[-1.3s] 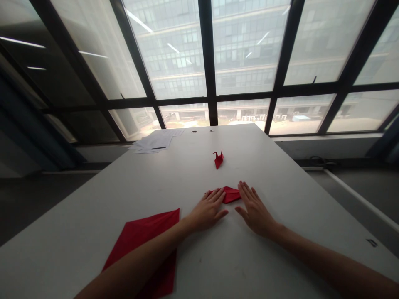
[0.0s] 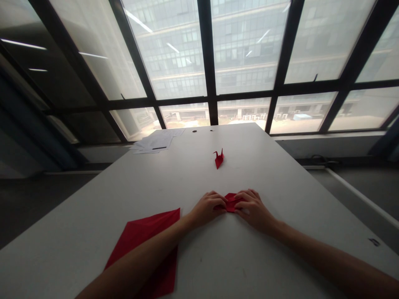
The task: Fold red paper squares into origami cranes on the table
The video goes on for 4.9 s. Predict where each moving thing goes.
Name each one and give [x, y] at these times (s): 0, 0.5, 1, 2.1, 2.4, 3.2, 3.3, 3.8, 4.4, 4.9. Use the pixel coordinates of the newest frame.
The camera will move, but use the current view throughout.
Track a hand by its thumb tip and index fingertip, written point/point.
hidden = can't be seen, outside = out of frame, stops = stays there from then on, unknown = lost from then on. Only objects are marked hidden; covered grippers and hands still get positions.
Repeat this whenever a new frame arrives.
partly folded red origami crane: [231, 202] [231, 203] [232, 201] [233, 199] [232, 200] [227, 208] [227, 207] [228, 209] stops
left hand: [228, 212]/[228, 209] [225, 204]/[230, 203] [228, 212]/[236, 198] [230, 214]/[236, 201] [226, 206]/[230, 197] [225, 206]/[230, 204] [225, 206]/[231, 200] [225, 207]/[233, 204] [227, 209]/[234, 210] [227, 210]/[234, 210]
right hand: [236, 210]/[234, 211] [239, 202]/[232, 201] [239, 208]/[230, 205] [238, 209]/[233, 205] [234, 214]/[231, 211] [235, 214]/[229, 210] [236, 210]/[230, 207] [240, 206]/[235, 205] stops

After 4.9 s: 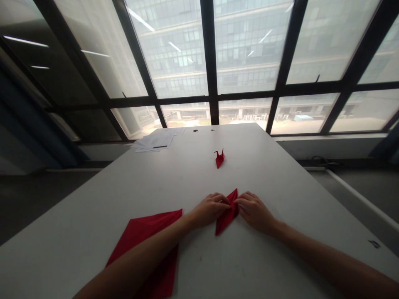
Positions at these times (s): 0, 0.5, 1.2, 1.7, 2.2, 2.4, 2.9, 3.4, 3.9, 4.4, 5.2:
partly folded red origami crane: [228, 211] [228, 211] [228, 208] [229, 208] [229, 208] [229, 208] [230, 207] [232, 203] stops
left hand: [227, 209]/[233, 210] [228, 213]/[234, 209] [231, 218]/[238, 211] [231, 222]/[240, 212] [232, 225]/[241, 212] [232, 225]/[241, 213] [232, 225]/[242, 213] [232, 231]/[242, 212] [232, 221]/[242, 209] [231, 222]/[243, 210] [231, 219]/[235, 216]
right hand: [240, 207]/[233, 206] [237, 212]/[229, 207] [239, 209]/[232, 204] [239, 206]/[233, 202] [239, 207]/[233, 199] [238, 208]/[234, 197] [238, 206]/[235, 190] stops

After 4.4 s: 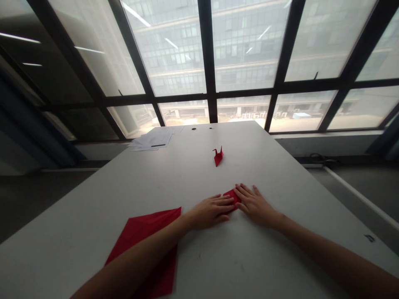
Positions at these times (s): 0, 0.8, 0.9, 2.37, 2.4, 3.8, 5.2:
left hand: [230, 219]/[241, 207] [229, 216]/[233, 213] [229, 216]/[234, 213] [227, 208]/[231, 202] [228, 208]/[231, 203] [225, 198]/[227, 199] [230, 211]/[233, 194]
right hand: [236, 204]/[232, 189] [239, 201]/[234, 189] [239, 201]/[234, 189] [238, 203]/[232, 199] [238, 203]/[232, 199] [240, 193]/[240, 196] [239, 200]/[237, 187]

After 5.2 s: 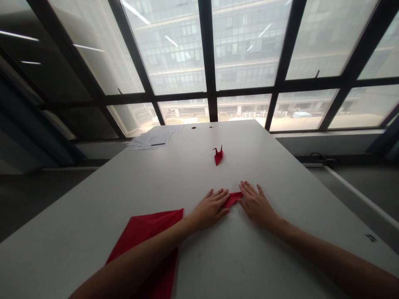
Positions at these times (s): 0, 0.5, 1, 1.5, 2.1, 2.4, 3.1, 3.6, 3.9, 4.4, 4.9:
partly folded red origami crane: [230, 200] [228, 199] [229, 199] [230, 196] [231, 197] [231, 196] [226, 198] [225, 196] [228, 195] [228, 197] [219, 186]
left hand: [230, 211]/[233, 193] [223, 200]/[229, 187] [227, 208]/[233, 194] [231, 215]/[232, 194] [231, 215]/[233, 194] [231, 216]/[232, 194] [222, 197]/[226, 187] [223, 203]/[228, 195] [224, 203]/[229, 198] [222, 205]/[230, 203] [218, 187]/[219, 186]
right hand: [239, 199]/[238, 186] [238, 204]/[230, 198] [233, 215]/[229, 194] [236, 205]/[241, 188] [233, 211]/[233, 191] [237, 202]/[241, 185] [232, 211]/[230, 192] [232, 207]/[230, 208] [237, 195]/[233, 197] [228, 191]/[230, 190] [222, 182]/[221, 180]

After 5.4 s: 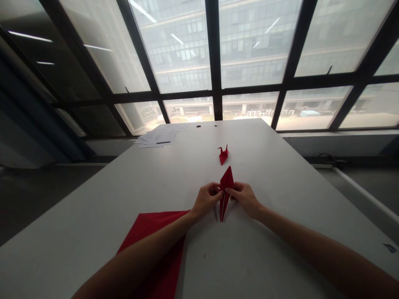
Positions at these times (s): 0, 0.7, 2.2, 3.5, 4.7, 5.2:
left hand: [226, 191]/[225, 189] [227, 192]/[225, 191] [225, 193]/[224, 190] [225, 191]/[223, 188] [228, 198]/[228, 198] [223, 189]/[224, 190]

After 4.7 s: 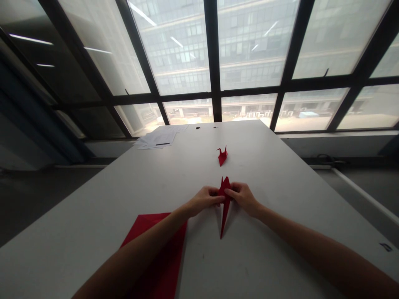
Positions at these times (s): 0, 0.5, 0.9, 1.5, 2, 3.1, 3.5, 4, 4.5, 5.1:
partly folded red origami crane: [225, 198] [220, 186] [215, 182] [216, 182] [221, 188] [224, 189] [224, 194] stops
left hand: [227, 199]/[227, 199] [222, 190]/[223, 191] [218, 185]/[219, 187] [220, 188]/[220, 189] [225, 196]/[222, 203] [224, 191]/[224, 195] [222, 189]/[222, 194] [224, 191]/[221, 198] [221, 187]/[221, 193] [219, 188]/[218, 184]

